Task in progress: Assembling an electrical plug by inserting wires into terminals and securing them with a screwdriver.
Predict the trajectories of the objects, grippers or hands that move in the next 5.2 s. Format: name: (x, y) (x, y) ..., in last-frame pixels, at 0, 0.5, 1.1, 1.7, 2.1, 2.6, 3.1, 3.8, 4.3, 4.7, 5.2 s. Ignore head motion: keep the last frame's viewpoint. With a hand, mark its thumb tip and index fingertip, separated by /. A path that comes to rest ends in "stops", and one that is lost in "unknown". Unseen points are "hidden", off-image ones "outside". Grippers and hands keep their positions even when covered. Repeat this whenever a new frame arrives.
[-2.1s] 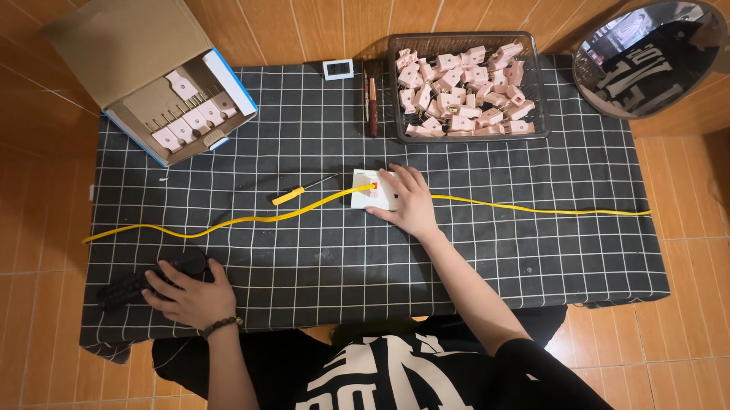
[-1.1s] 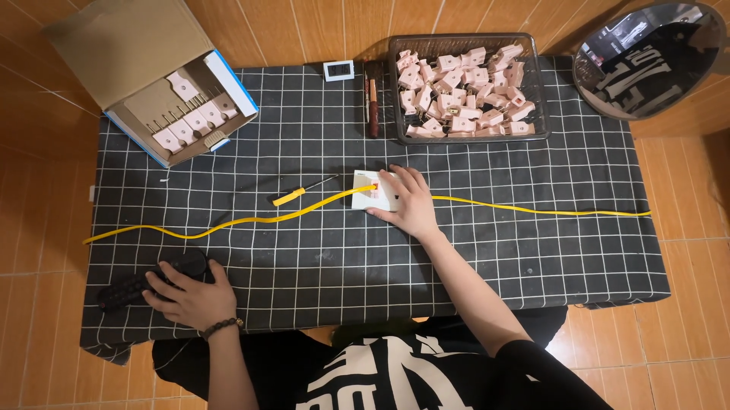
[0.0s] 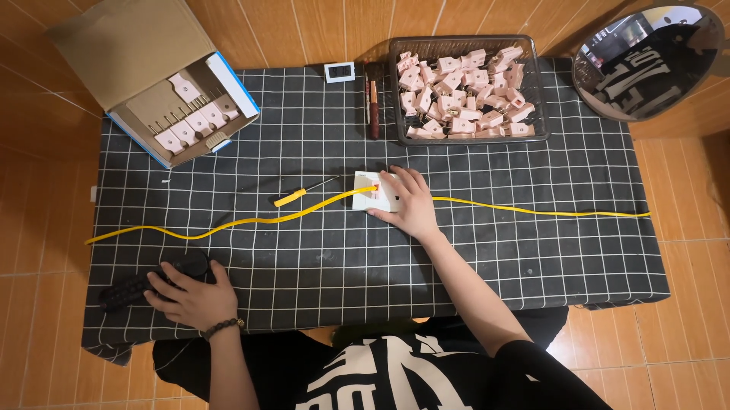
pink plug body: (375, 191) (375, 191) (375, 191) (375, 191) (375, 191) (375, 191) (369, 184) (367, 182) (371, 182) (391, 180) (391, 187)
left hand: (210, 262)/(164, 262) (211, 263)/(164, 262) (211, 262)/(165, 262) (220, 265)/(170, 264) (308, 257)/(310, 246) (379, 201)/(367, 171) (379, 195)/(373, 173) (375, 193)/(374, 174) (376, 189)/(375, 175) (394, 191)/(395, 177) (364, 211)/(362, 172)

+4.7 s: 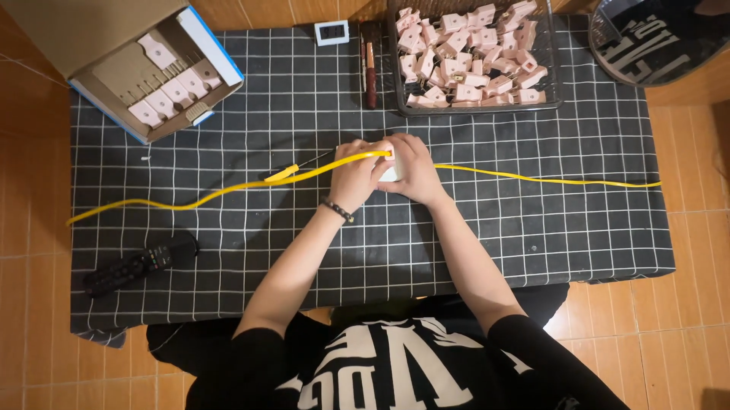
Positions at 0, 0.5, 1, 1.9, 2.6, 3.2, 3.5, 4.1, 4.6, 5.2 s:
white power socket with yellow cord: (390, 169) (369, 163) stops
left hand: (390, 163)/(391, 148) (359, 184)/(356, 142) (361, 184)/(359, 144) (361, 183)/(354, 135) (362, 184)/(349, 130) stops
right hand: (371, 188)/(385, 140) (370, 188)/(384, 139) (372, 188)/(385, 139) (371, 188)/(385, 138) (371, 189)/(384, 138) (371, 189)/(386, 136) (371, 190)/(391, 127) (370, 188)/(389, 126) (369, 189)/(388, 126) (370, 187)/(395, 120)

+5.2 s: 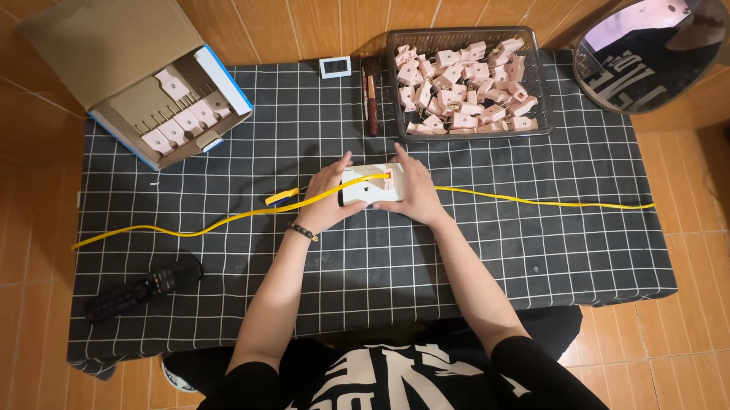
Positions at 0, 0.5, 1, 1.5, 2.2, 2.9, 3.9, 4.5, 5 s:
white power socket with yellow cord: (372, 184) (371, 184) (371, 184) (371, 185) (371, 185) (371, 185) (389, 194) (452, 180) (474, 181)
pink plug body: (388, 179) (388, 179) (388, 179) (388, 179) (388, 179) (388, 179) (387, 181) (380, 195) (396, 183)
yellow cable: (233, 218) (233, 218) (233, 218) (233, 218) (233, 218) (233, 218) (234, 224) (225, 244) (234, 236)
left hand: (365, 204)/(353, 153) (365, 204)/(353, 154) (365, 204)/(354, 153) (366, 205)/(357, 156) (365, 204)/(355, 157) (365, 206)/(359, 162) (396, 191)/(391, 174) (377, 203)/(368, 185) (363, 197)/(378, 187)
right hand: (372, 208)/(396, 144) (372, 209)/(381, 160) (373, 209)/(382, 160) (372, 209)/(381, 162) (372, 210)/(382, 161) (372, 210)/(384, 155) (374, 213)/(382, 169) (441, 200)/(476, 170) (415, 185)/(392, 190)

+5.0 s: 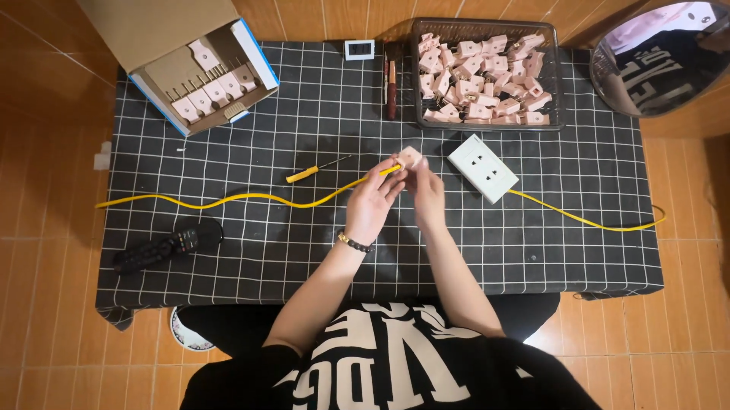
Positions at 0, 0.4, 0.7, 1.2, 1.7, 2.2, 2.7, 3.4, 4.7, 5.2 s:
pink plug body: (408, 158) (398, 138) (394, 134) (392, 126) (387, 130) (387, 130) (385, 132) (384, 134) (385, 139) (382, 141)
yellow-handled screwdriver: (313, 170) (313, 170) (310, 143) (347, 144) (355, 150) (355, 148) (349, 144) (343, 142) (340, 146) (339, 148)
left hand: (376, 169)/(391, 161) (345, 174)/(349, 164) (299, 142)/(307, 130) (348, 153)/(345, 142) (357, 154)/(353, 147) (359, 153)/(354, 144) (352, 145)/(351, 133) (345, 142)/(345, 131) (343, 145)/(344, 136) (337, 142)/(336, 146)
right hand: (426, 163)/(403, 167) (409, 128)/(393, 126) (388, 141)/(390, 120) (389, 133)/(388, 123) (383, 137)/(386, 124) (381, 139)/(385, 125) (377, 141)/(385, 127) (378, 146)/(389, 128) (379, 151)/(390, 133) (376, 151)/(387, 135)

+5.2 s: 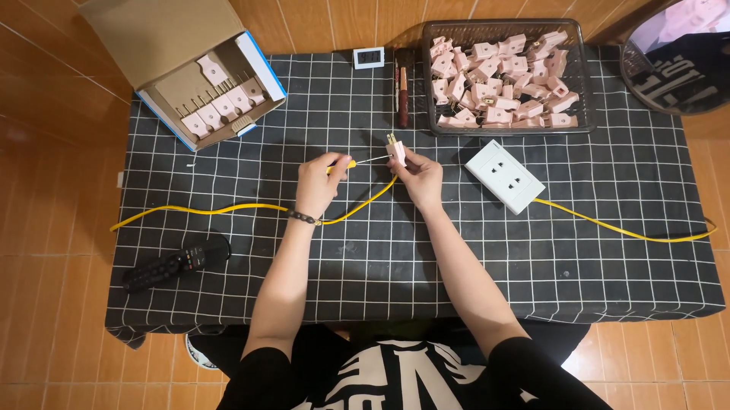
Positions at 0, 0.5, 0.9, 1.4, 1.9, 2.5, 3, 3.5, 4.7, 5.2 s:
pink plug body: (396, 153) (399, 151) (394, 154) (385, 166) (397, 160) (409, 169) hidden hidden hidden hidden
yellow-handled screwdriver: (350, 164) (347, 162) (331, 157) (327, 159) (327, 159) (327, 159) (326, 160) (349, 170) stops
pink plug cover half: hidden hidden hidden (375, 168) (358, 156) stops
left hand: (349, 158)/(348, 161) (340, 151)/(345, 159) (332, 160)/(332, 151) (380, 180)/(377, 155) (382, 191)/(380, 188) (382, 192)/(382, 190) (320, 167)/(328, 153) (351, 176)/(354, 166) (352, 168)/(353, 164) (354, 177)/(358, 161)
right hand: (390, 164)/(401, 146) (402, 155)/(404, 140) (407, 155)/(396, 142) (384, 169)/(380, 154) (396, 164)/(397, 141) (412, 155)/(411, 152) (414, 156)/(409, 153) (413, 158)/(408, 155) (405, 160)/(403, 161) (405, 160)/(404, 160)

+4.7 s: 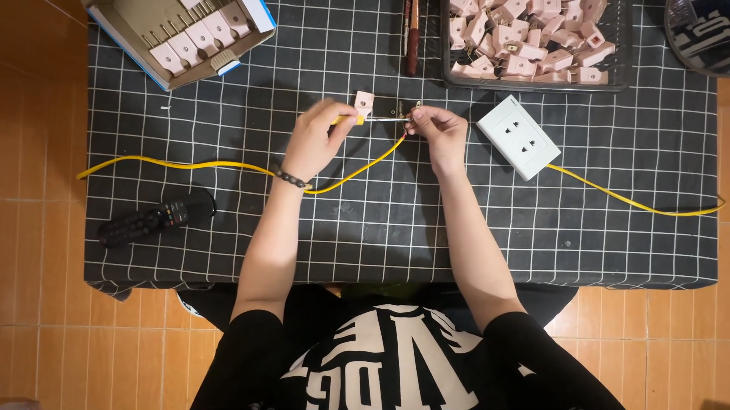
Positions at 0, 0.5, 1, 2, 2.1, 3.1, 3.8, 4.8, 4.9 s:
yellow-handled screwdriver: (358, 120) (358, 122) (366, 135) (387, 158) (387, 161) (356, 127) stops
brass plug pin: (408, 116) (408, 118) (398, 112) (404, 118) (406, 122) (391, 131) stops
left hand: (355, 118)/(357, 113) (357, 128)/(364, 109) (383, 145)/(378, 133) (390, 157)/(389, 152) (391, 160)/(391, 155) (355, 132)/(360, 121) (353, 134)/(359, 125) (352, 118)/(356, 113) (347, 111)/(353, 122)
right hand: (416, 110)/(414, 111) (417, 110)/(415, 109) (418, 109)/(416, 106) (412, 120)/(403, 121) (420, 109)/(403, 113) (420, 113)/(413, 110) stops

